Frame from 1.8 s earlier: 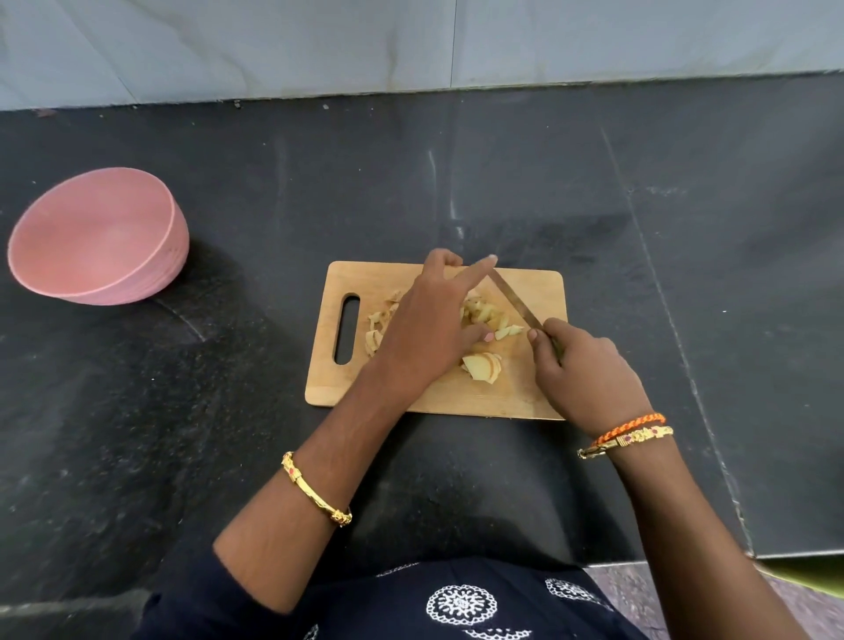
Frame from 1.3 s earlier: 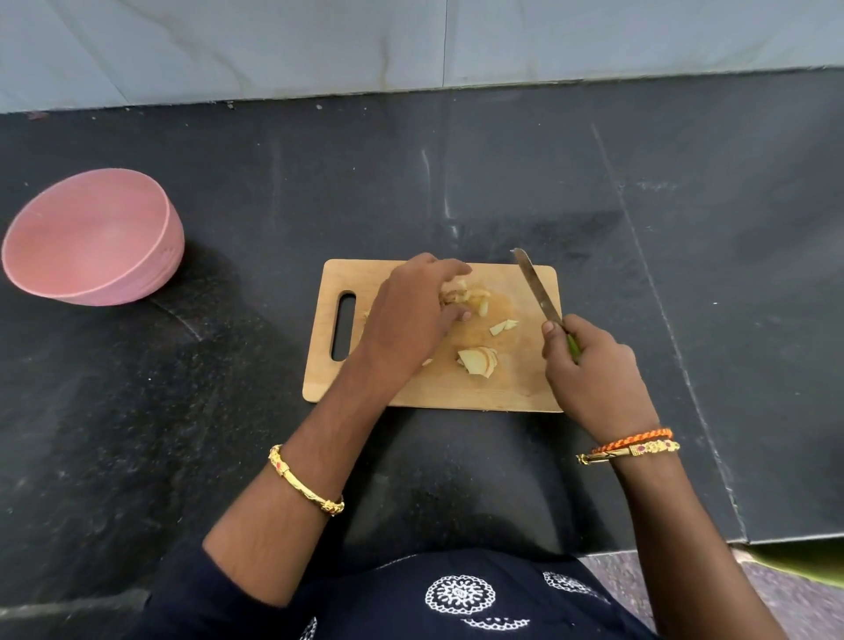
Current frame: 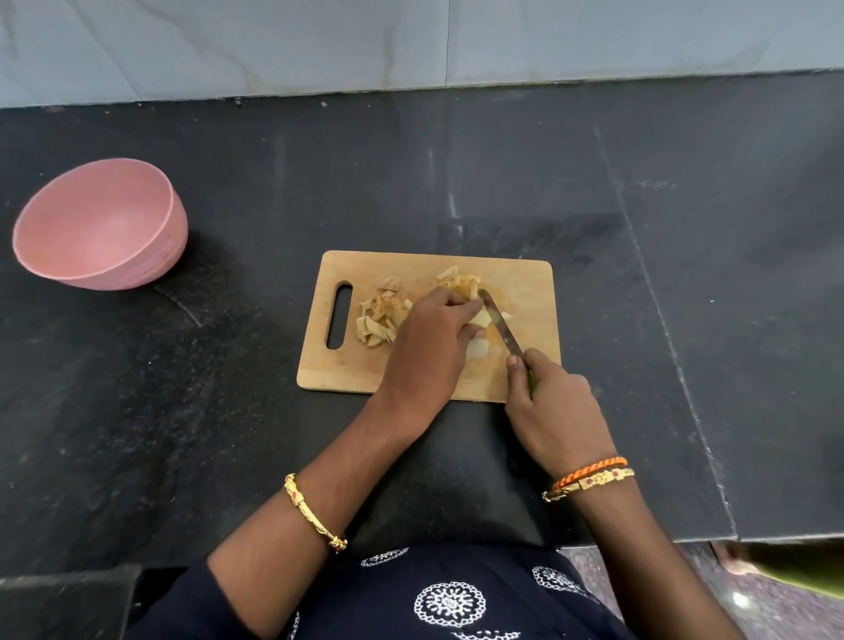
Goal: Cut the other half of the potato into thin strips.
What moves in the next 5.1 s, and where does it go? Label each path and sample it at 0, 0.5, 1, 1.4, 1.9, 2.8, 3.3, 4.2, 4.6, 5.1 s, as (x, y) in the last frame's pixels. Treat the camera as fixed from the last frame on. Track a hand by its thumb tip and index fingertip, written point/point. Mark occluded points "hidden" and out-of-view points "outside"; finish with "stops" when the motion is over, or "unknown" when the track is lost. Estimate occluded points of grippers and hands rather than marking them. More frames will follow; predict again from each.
green-handled knife: (522, 360) (514, 356) (527, 400) (511, 337) (501, 339) (524, 387) (498, 337) (506, 366) (546, 381) (526, 391)
left hand: (481, 321)/(483, 289) (486, 316)/(481, 285) (481, 313)/(481, 288) (480, 318)/(472, 297) (474, 316)/(474, 305) (470, 316)/(475, 317) (471, 323)/(469, 312) (469, 325)/(472, 321) (476, 321)/(474, 312) (475, 346)/(476, 339)
right hand: (509, 350)/(506, 374) (503, 348)/(506, 374) (520, 397)/(524, 420) (501, 331)/(503, 355) (490, 334)/(494, 358) (516, 385)/(521, 409) (487, 333)/(491, 359) (500, 364)/(508, 388) (533, 378)/(539, 414) (516, 385)/(517, 410)

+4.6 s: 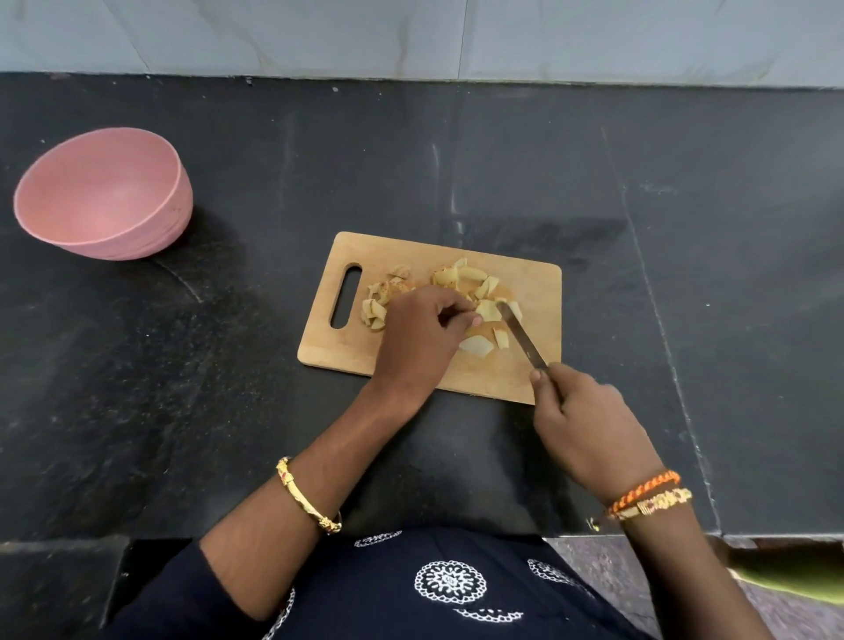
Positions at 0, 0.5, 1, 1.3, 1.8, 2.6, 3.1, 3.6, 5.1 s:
green-handled knife: (545, 372) (524, 382) (520, 389) (518, 379) (510, 369) (499, 362) (516, 391) (518, 323) (527, 321)
handful of cut potato pieces: (470, 282) (470, 282) (470, 282) (470, 282) (470, 282) (470, 282) (470, 282) (477, 272) (491, 276)
left hand: (478, 311)/(477, 301) (476, 336)/(477, 329) (486, 344)/(488, 319) (485, 338)/(483, 314) (472, 321)/(469, 308) (459, 322)/(459, 323) (463, 324)/(460, 324) (473, 286)/(469, 268) (488, 289)/(486, 270)
right hand: (532, 368)/(536, 404) (514, 375)/(513, 401) (510, 383)/(510, 411) (510, 376)/(515, 403) (502, 364)/(505, 391) (489, 357)/(497, 384) (510, 386)/(515, 410) (511, 317)/(515, 346) (517, 315)/(507, 344)

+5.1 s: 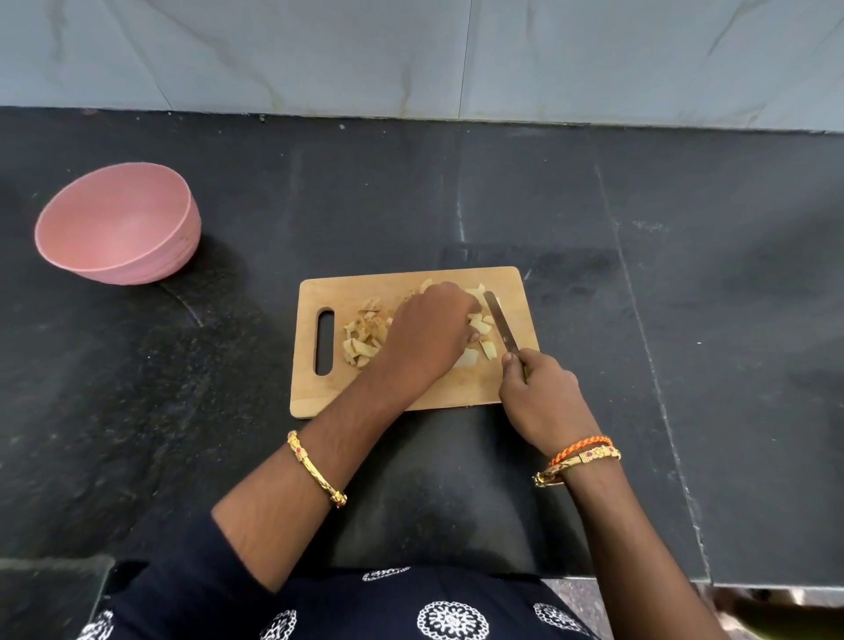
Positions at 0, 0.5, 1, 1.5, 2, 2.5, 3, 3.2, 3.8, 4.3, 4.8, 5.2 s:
green-handled knife: (516, 355) (500, 355) (494, 354) (496, 356) (518, 404) (480, 329) (477, 333) (479, 337) (538, 344) (516, 343) (469, 363) (468, 376)
handful of cut potato pieces: (476, 313) (465, 305) (462, 299) (461, 300) (470, 310) (460, 305) (460, 306) (459, 310) (459, 330) (459, 330) (413, 342) (411, 341)
left hand: (479, 322)/(478, 303) (477, 324)/(461, 302) (467, 317)/(461, 309) (470, 315)/(464, 307) (470, 320)/(466, 329) (449, 279)/(442, 271) (449, 283)/(443, 280) (452, 283)/(447, 283) (442, 294)/(445, 289) (346, 300)/(362, 286) (357, 299)/(390, 284) (389, 351)/(402, 295)
right hand: (505, 349)/(496, 376) (491, 350)/(488, 373) (484, 350)/(483, 372) (486, 351)/(487, 372) (508, 403)/(511, 431) (470, 321)/(468, 346) (471, 324)/(472, 338) (474, 334)/(475, 350) (528, 341)/(525, 373) (509, 342)/(514, 373) (458, 361)/(463, 373) (451, 368)/(459, 385)

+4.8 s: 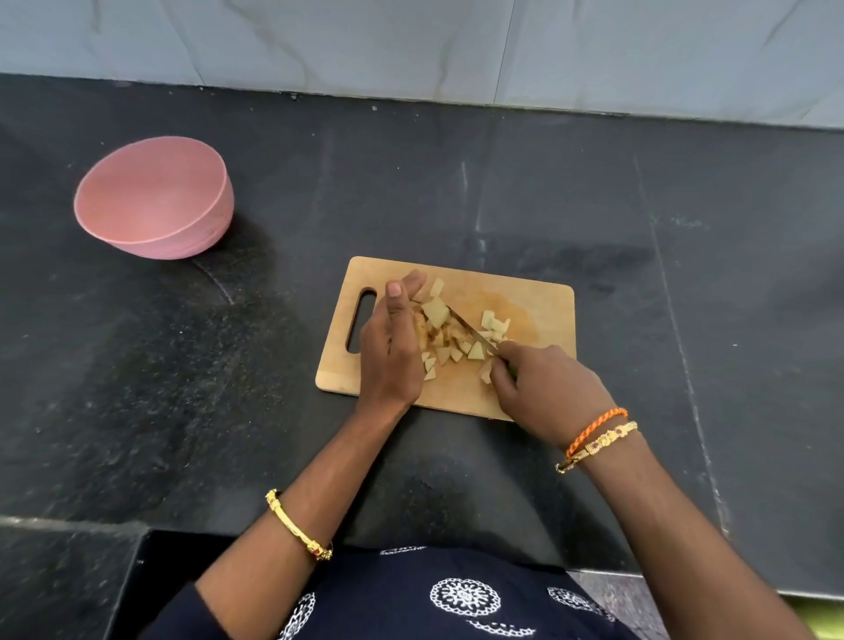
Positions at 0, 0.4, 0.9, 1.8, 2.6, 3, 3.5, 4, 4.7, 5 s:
green-handled knife: (500, 354) (501, 366) (521, 377) (549, 388) (533, 352) (524, 352) (514, 335) (504, 304) (513, 297) (510, 283)
left hand: (395, 283)/(424, 270) (420, 337)/(436, 282) (438, 326)/(420, 318) (438, 346)/(435, 310) (458, 311)/(448, 313) (448, 296)/(444, 300) (462, 308)/(449, 297) (454, 309)/(433, 292) (451, 304)/(423, 285) (436, 282)/(433, 274)
right hand: (490, 351)/(493, 363) (485, 357)/(491, 375) (495, 365)/(500, 378) (527, 379)/(541, 407) (535, 340)/(539, 372) (511, 334)/(528, 358) (509, 322)/(510, 362) (445, 317)/(452, 309) (468, 304)/(465, 303) (462, 302)/(467, 291)

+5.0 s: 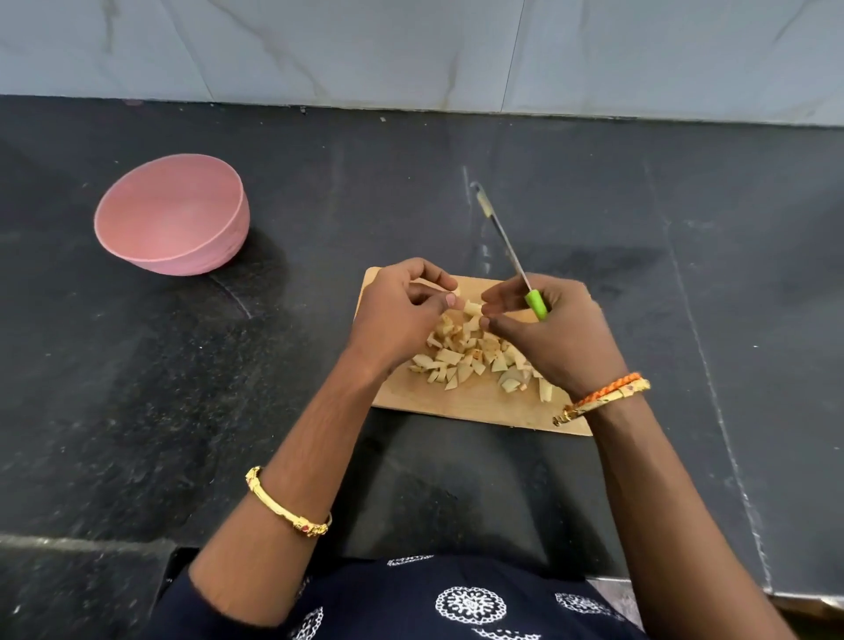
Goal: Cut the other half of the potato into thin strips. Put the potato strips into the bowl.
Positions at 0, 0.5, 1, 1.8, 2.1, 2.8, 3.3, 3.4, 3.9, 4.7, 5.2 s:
green-handled knife: (531, 292) (534, 338) (542, 355) (625, 360) stops
handful of cut potato pieces: (468, 342) (468, 342) (468, 342) (468, 342) (478, 335) (483, 313) (484, 334) (480, 336) (465, 315) (479, 326) (482, 323)
left hand: (456, 292)/(453, 284) (512, 311)/(506, 252) (491, 317)/(486, 283) (479, 335)/(461, 283) (458, 385)/(431, 286) (479, 324)/(483, 295) (467, 339)/(475, 285) (465, 348)/(461, 291) (490, 298)/(464, 262) (449, 273)/(476, 268) (432, 270)/(462, 273)
right hand: (482, 311)/(487, 300) (536, 330)/(517, 338) (540, 339)/(513, 360) (612, 342)/(637, 339) (487, 388)/(530, 318) (486, 318)/(480, 297) (507, 335)/(491, 304) (510, 350)/(513, 306) (442, 358)/(472, 283) (451, 336)/(457, 304) (460, 330)/(459, 308)

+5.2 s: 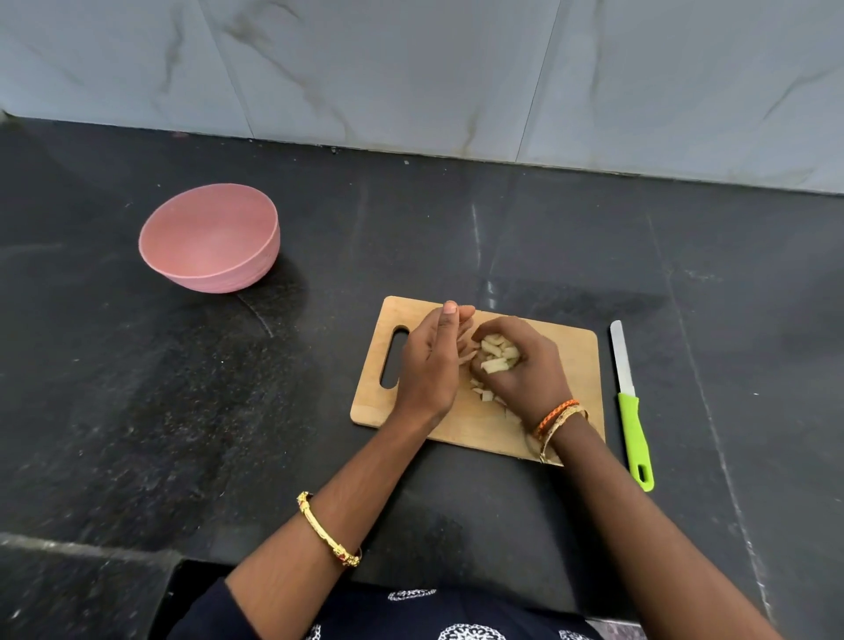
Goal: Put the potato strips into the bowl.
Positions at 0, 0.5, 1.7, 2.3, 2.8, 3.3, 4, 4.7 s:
pink plastic bowl: (210, 239) (210, 239) (210, 239) (213, 237) (325, 269) stops
handful of cut potato pieces: (497, 354) (514, 327) (211, 204) (228, 259) (328, 290) (337, 290) stops
pile of potato slices and strips: (488, 397) (488, 397) (488, 397) (488, 397) (488, 397) (488, 397) (470, 375) (490, 362)
left hand: (450, 302)/(478, 307) (471, 306)/(503, 294) (162, 165)/(210, 173) (170, 235)/(165, 201) (274, 278)/(274, 237) (281, 268)/(257, 246) (441, 316)/(458, 306) (424, 334)/(438, 309)
right hand: (472, 361)/(472, 340) (518, 286)/(507, 299) (224, 184)/(191, 178) (275, 227)/(285, 226) (378, 252)/(377, 261) (349, 235)/(332, 221) (432, 392)/(474, 347) (482, 351)/(496, 352)

